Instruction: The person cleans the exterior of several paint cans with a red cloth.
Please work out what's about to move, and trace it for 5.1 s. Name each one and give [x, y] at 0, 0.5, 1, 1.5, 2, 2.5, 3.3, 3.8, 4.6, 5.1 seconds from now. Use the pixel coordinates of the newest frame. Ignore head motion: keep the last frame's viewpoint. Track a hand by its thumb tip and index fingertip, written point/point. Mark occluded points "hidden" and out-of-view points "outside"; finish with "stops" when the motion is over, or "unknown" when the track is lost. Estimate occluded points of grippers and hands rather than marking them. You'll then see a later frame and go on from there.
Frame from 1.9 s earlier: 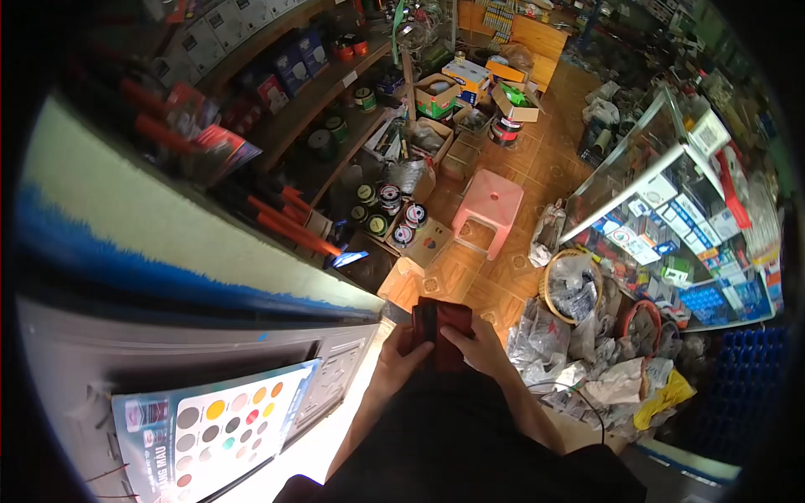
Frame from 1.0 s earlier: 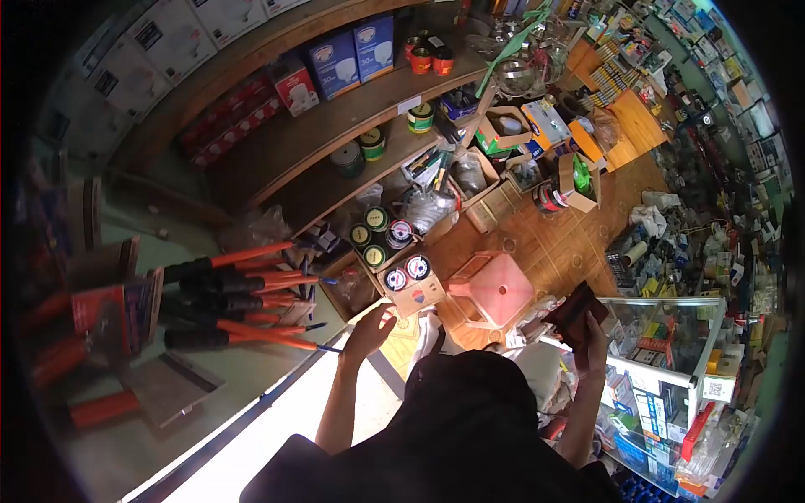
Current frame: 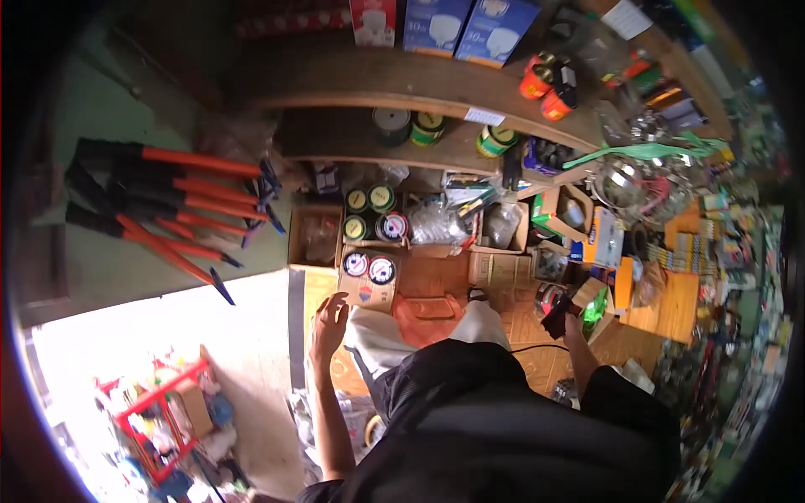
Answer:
red cloth with dark stripes: [560, 316] [525, 267] [492, 291] [500, 303] [521, 333] [533, 295] [418, 242] [416, 233] [465, 222] [490, 204]
green and yellow PAKA paint can: [497, 140] [497, 140] [497, 140] [497, 140] [497, 140] [497, 140] [497, 140] [497, 140] [500, 138] [445, 181]
left hand: [344, 306]/[345, 297] [382, 307]/[380, 303] [353, 322]/[348, 333] [392, 386]/[390, 387] [401, 379]/[400, 381] [418, 348]/[415, 348] [407, 240]/[403, 239] [409, 229]/[403, 225] [513, 153]/[494, 123] [439, 185]/[449, 165]
right hand: [567, 310]/[567, 309] [533, 263]/[530, 258] [485, 273]/[494, 276] [492, 287]/[492, 292] [506, 320]/[509, 327] [549, 290]/[542, 277] [426, 231]/[414, 222] [425, 216]/[416, 213] [476, 208]/[471, 202] [507, 198]/[498, 193]

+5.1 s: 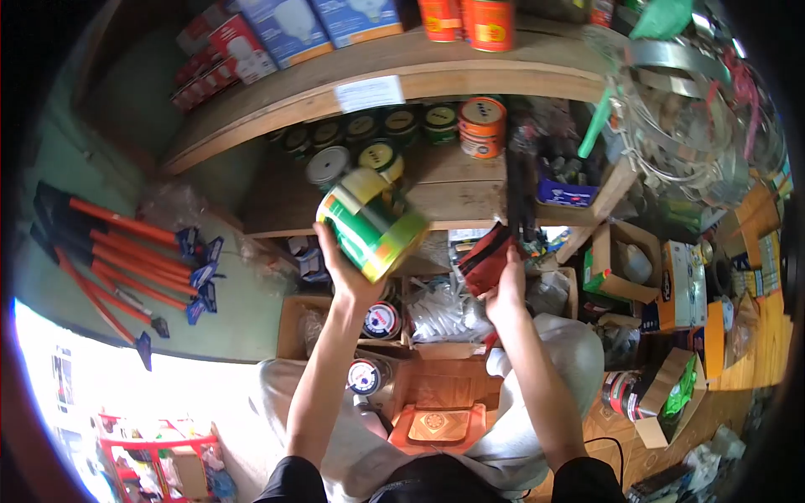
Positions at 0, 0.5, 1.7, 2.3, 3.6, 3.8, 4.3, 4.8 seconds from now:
red cloth with dark stripes: [485, 259] [381, 288] [346, 267] [345, 301] [361, 325] [352, 313] [346, 274] [349, 289]
green and yellow PAKA paint can: [372, 224] [326, 309] [344, 321] [329, 332] [329, 333] [334, 316] [338, 327] [332, 328]
left hand: [325, 221]/[366, 195] [258, 297]/[309, 279] [293, 304]/[311, 275] [270, 313]/[304, 279] [263, 313]/[302, 287] [286, 305]/[325, 292] [281, 312]/[322, 290] [277, 316]/[321, 295]
right hand: [512, 244]/[496, 240] [378, 270]/[385, 267] [345, 259]/[346, 263] [333, 288]/[339, 285] [344, 280]/[336, 282] [337, 288]/[344, 283] [342, 265]/[348, 263] [346, 277]/[348, 276]

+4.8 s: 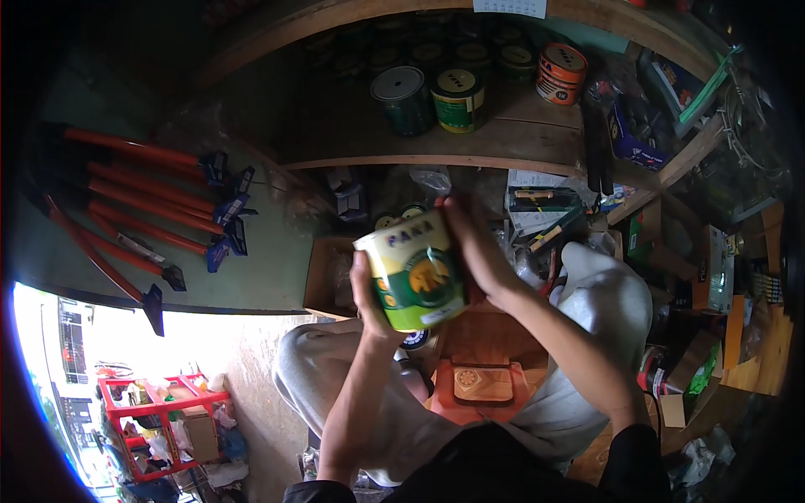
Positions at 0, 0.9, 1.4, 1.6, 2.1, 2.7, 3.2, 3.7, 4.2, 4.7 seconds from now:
red cloth with dark stripes: [448, 220] [429, 245] [421, 250] [449, 188] [446, 240] [436, 248] [462, 230] [457, 186] [457, 222] [455, 214]
green and yellow PAKA paint can: [413, 270] [409, 252] [381, 251] [421, 275] [400, 252] [387, 255] [418, 258] [424, 270] [427, 266] [416, 273]
left hand: [351, 252]/[404, 227] [364, 233]/[414, 227] [334, 242]/[387, 221] [348, 255]/[396, 238] [346, 248]/[395, 230] [333, 255]/[388, 225] [365, 252]/[411, 233] [351, 254]/[405, 234] [366, 248]/[418, 236] [351, 248]/[409, 229]
right hand: [450, 203]/[443, 205] [428, 245]/[436, 224] [428, 244]/[433, 223] [453, 189]/[444, 184] [435, 251]/[440, 228] [436, 249]/[439, 225] [454, 203]/[453, 189] [463, 180]/[447, 175] [451, 219]/[461, 202] [439, 219]/[436, 195]

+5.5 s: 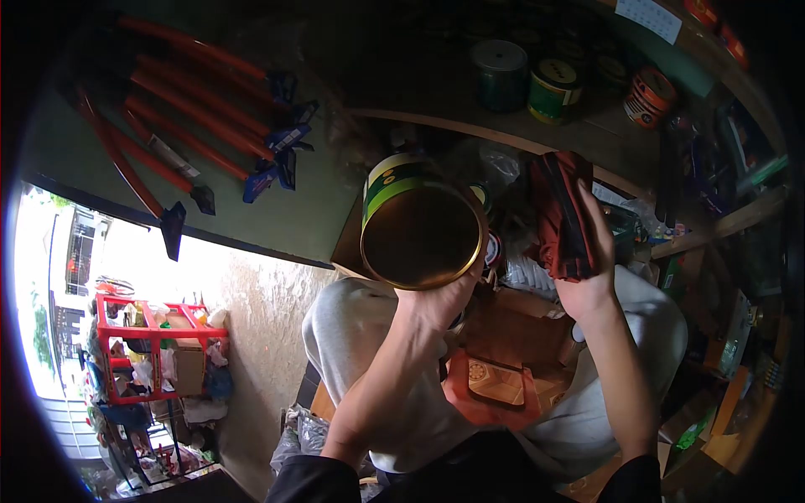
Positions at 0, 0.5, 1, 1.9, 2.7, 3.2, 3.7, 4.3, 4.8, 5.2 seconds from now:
red cloth with dark stripes: [562, 216] [472, 231] [463, 227] [451, 238] [594, 224] [596, 234] [552, 283] [590, 296] [615, 270] [544, 350]
green and yellow PAKA paint can: [421, 224] [434, 223] [446, 217] [466, 217] [445, 224] [532, 274] [527, 289] [543, 286] [531, 271] [504, 329]
left hand: [403, 213]/[432, 189] [395, 227]/[444, 196] [398, 223]/[454, 199] [405, 226]/[456, 202] [440, 209]/[495, 195] [519, 324]/[502, 209] [543, 322]/[517, 230] [547, 333]/[522, 235] [537, 307]/[502, 219] [508, 365]/[510, 247]
right hand: [584, 190]/[555, 168] [464, 242]/[479, 212] [475, 259]/[483, 229] [450, 265]/[465, 239] [619, 184]/[600, 176] [591, 238]/[577, 218] [553, 291]/[550, 270] [590, 303]/[577, 292] [584, 280]/[593, 255] [529, 376]/[515, 274]

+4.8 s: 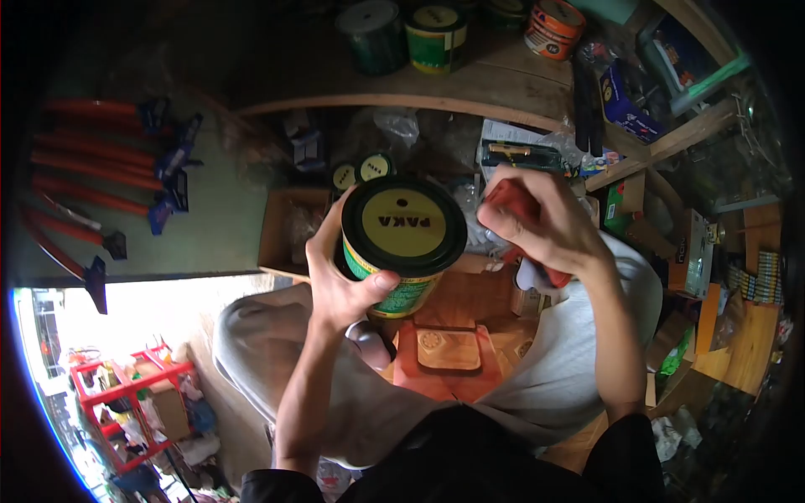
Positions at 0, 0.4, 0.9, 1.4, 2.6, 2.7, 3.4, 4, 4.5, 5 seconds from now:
red cloth with dark stripes: [517, 216] [443, 328] [489, 339] hidden [503, 148] [490, 74] [497, 116] [457, 240] [422, 150] [428, 172]
green and yellow PAKA paint can: [402, 241] [397, 310] [431, 293] [453, 293] hidden hidden [436, 286] stops
green and yellow PAKA paint can: [435, 38] [435, 38] [435, 38] [435, 38] [435, 38] [438, 37] [456, 66] [325, 191] [401, 222] [368, 219]
left hand: [412, 283]/[370, 188] [410, 349]/[379, 217] [305, 273]/[282, 238] [269, 237]/[263, 215] [354, 257]/[348, 242] [353, 252]/[348, 238] [337, 195]/[330, 162] [254, 198]/[319, 158] [347, 191]/[399, 178] [303, 197]/[353, 166]
right hand: [475, 237]/[487, 204] [443, 356]/[387, 248] [446, 324]/[440, 253] [437, 296]/[461, 287] [429, 128]/[458, 62] [418, 65]/outside [440, 89]/[448, 14] [432, 175]/[436, 163] [415, 134]/[435, 136] [405, 151]/[419, 161]

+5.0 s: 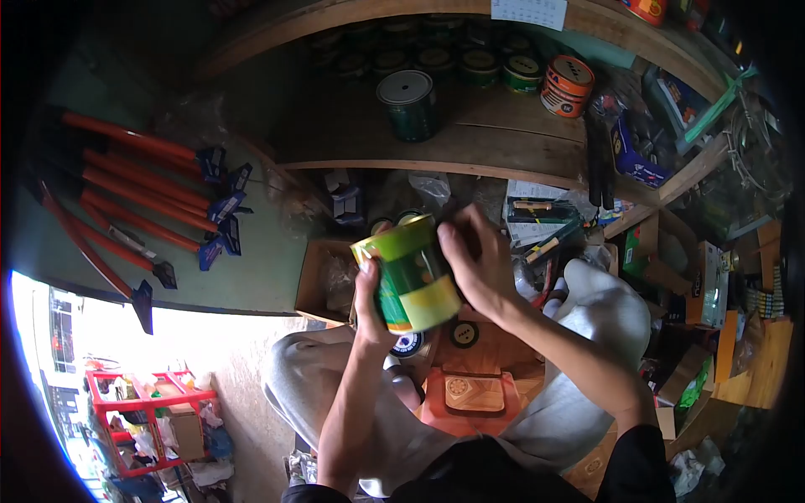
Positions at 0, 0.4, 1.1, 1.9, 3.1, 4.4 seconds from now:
red cloth with dark stripes: [462, 241] [456, 242] [458, 211] [465, 251] [461, 209] [448, 229]
green and yellow PAKA paint can: [409, 275] [403, 276] [432, 289] [415, 272] [415, 284] [404, 264]
left hand: [362, 259]/[399, 233] [349, 259]/[396, 238] [379, 267]/[417, 244] [365, 267]/[407, 247] [358, 262]/[411, 239] [357, 252]/[406, 237]
right hand: [444, 224]/[455, 231] [436, 230]/[446, 236] [460, 193]/[458, 210] [442, 248]/[457, 245] [450, 203]/[454, 213] [429, 225]/[443, 220]

